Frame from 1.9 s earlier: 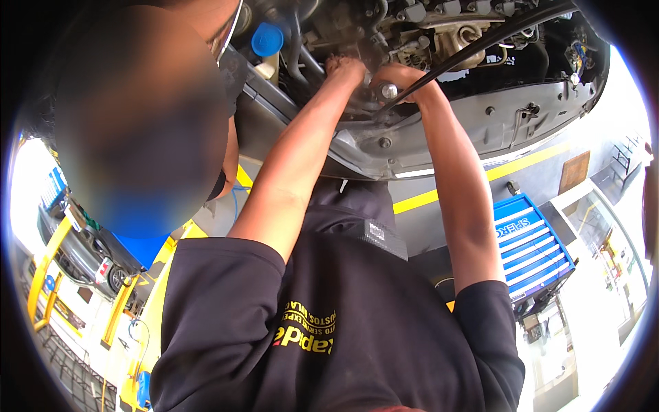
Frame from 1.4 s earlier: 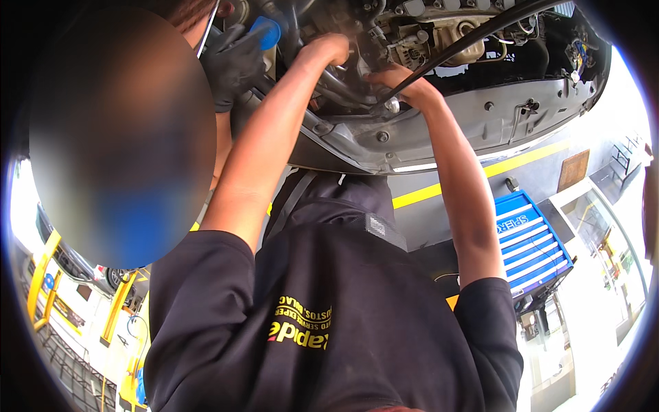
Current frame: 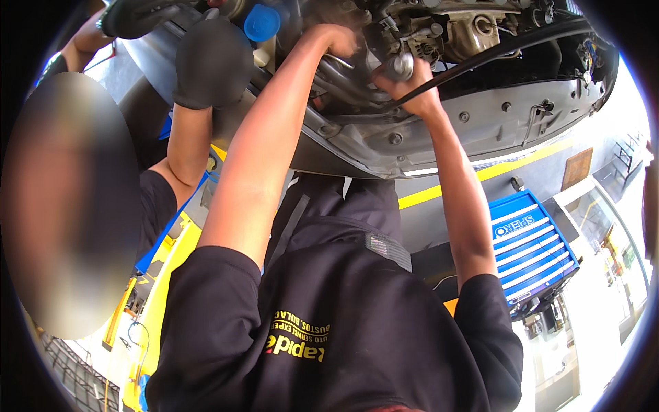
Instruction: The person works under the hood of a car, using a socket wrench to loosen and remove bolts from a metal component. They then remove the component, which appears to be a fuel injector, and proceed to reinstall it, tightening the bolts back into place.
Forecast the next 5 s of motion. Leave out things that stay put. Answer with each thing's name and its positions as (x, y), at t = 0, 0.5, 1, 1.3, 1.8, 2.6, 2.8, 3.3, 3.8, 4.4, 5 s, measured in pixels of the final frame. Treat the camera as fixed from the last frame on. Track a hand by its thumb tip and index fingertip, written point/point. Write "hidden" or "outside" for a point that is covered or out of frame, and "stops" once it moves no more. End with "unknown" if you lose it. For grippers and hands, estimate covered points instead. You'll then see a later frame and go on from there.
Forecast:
socket wrench with black grip and silver end: (402, 65) (389, 38) (382, 56) (394, 67) (388, 68) (396, 79) (395, 81) (397, 82) (389, 81) (395, 80) (386, 62)
left hand: (347, 55)/(347, 55) (343, 61)/(346, 60) (351, 38)/(358, 34) (357, 32)/(362, 29) (381, 40)/(378, 40) (368, 34)/(367, 31) (364, 31)/(365, 27) (364, 29)/(372, 28) (350, 56)/(356, 51) (362, 51)/(362, 49) (361, 46)/(361, 44)
right hand: (375, 80)/(380, 75) (371, 64)/(381, 65) (357, 77)/(369, 75) (368, 80)/(375, 76) (366, 82)/(373, 74) (381, 92)/(385, 86) (379, 91)/(376, 84) (382, 89)/(383, 79) (374, 90)/(383, 80) (379, 84)/(388, 73) (366, 73)/(379, 70)

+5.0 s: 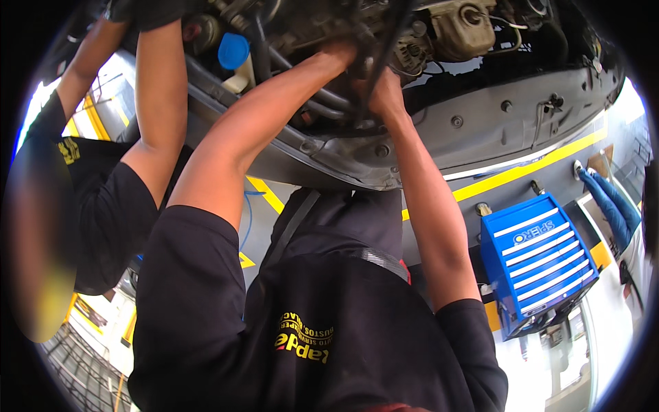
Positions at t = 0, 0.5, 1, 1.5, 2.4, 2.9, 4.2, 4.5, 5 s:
socket wrench with black grip and silver end: (369, 67) (357, 92) (361, 72) (342, 43) (372, 87) (356, 85) (346, 106) (342, 60) (334, 55)
left hand: (345, 53)/(346, 51) (333, 52)/(331, 51) (331, 61)/(336, 53) (314, 63)/(321, 56) (361, 41)/(372, 47) (337, 49)/(337, 46) (296, 48)/(317, 43) (307, 43)/(325, 45) (315, 43)/(330, 49)
right hand: (349, 83)/(364, 76) (356, 103)/(357, 86) (351, 88)/(365, 73) (329, 66)/(349, 50) (347, 96)/(362, 72) (340, 98)/(352, 71) (341, 117)/(348, 90) (338, 81)/(351, 66) (330, 68)/(343, 60)

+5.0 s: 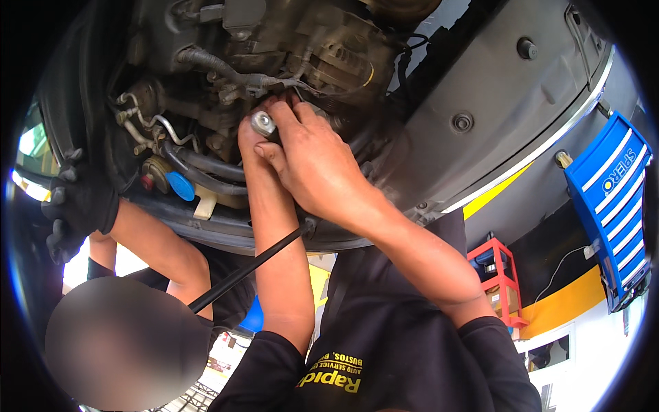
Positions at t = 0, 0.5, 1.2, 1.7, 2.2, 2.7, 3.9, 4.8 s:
left hand: (260, 101)/(282, 94) (268, 93)/(277, 82) (280, 67)/(280, 57) (286, 56)/(284, 46) (270, 91)/(281, 75) (220, 216)/(227, 199) (236, 216)/(232, 201) (239, 211)/(242, 194)
right hand: (266, 143)/(281, 117) (326, 147)/(324, 129) (345, 115)/(347, 100) (357, 118)/(361, 106) (363, 110)/(363, 103) (368, 105)/(370, 98) (366, 118)/(370, 114) (349, 124)/(350, 110)

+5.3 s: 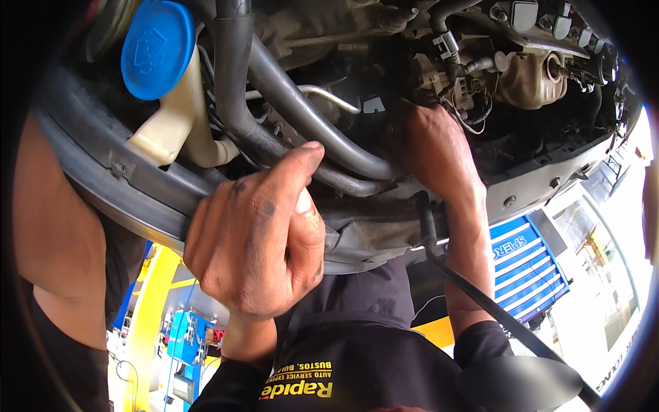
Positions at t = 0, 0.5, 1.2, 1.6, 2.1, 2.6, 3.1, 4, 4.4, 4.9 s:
left hand: (286, 178)/(300, 146) (273, 167)/(284, 141) (263, 152)/(277, 131) (279, 145)/(288, 124) (344, 67)/(371, 54) (351, 57)/(350, 52) (330, 50)/(349, 48) (332, 30)/(358, 9) (299, 41)/(326, 9) unknown
right hand: (401, 135)/(401, 120) (393, 132)/(401, 122) (383, 133)/(391, 126) (383, 126)/(393, 114) (365, 123)/(373, 116) (383, 125)/(386, 114) (385, 126)/(381, 121) (399, 126)/(395, 113) (395, 131)/(402, 122) (386, 136)/(395, 111)

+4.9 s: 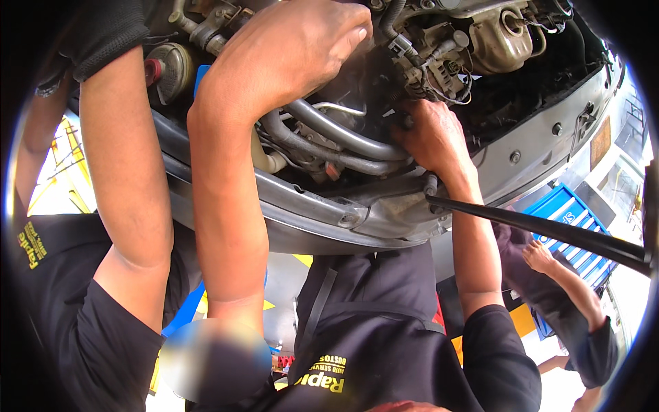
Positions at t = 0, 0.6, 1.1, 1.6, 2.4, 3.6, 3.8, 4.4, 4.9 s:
socket wrench with black grip and silver end: (407, 122) (396, 120) (400, 109) (398, 116) (399, 120) (407, 121) (407, 120) (402, 120) (409, 128)
right hand: (396, 131)/(400, 110) (382, 126)/(392, 112) (384, 114)/(398, 103) (390, 123)/(395, 110) (385, 128)/(390, 114) (396, 128)/(403, 115) (397, 128)/(402, 116) (390, 125)/(399, 115) (395, 131)/(397, 113)

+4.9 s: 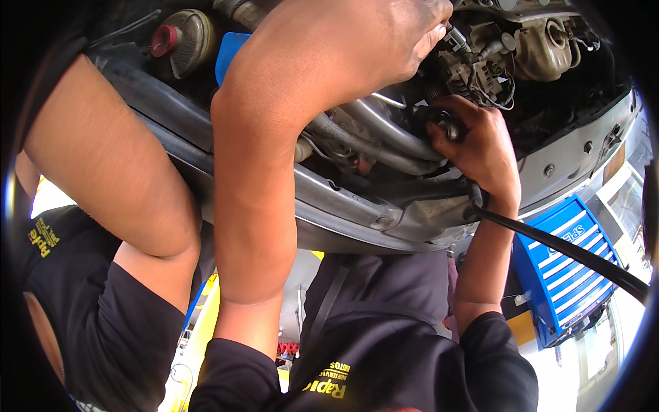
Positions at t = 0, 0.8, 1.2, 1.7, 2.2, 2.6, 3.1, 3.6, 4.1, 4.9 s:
socket wrench with black grip and silver end: (448, 127) (447, 122) (444, 119) (451, 125) (464, 133) (466, 139) (446, 123) (453, 132) (462, 159) hidden
right hand: (434, 128)/(436, 109) (436, 126)/(442, 113) (424, 125)/(442, 122) (437, 128)/(454, 128) (458, 139)/(473, 130) (456, 143)/(461, 123) (434, 133)/(445, 118) (455, 142)/(465, 132) (475, 147)/(478, 147) (454, 129)/(462, 123)

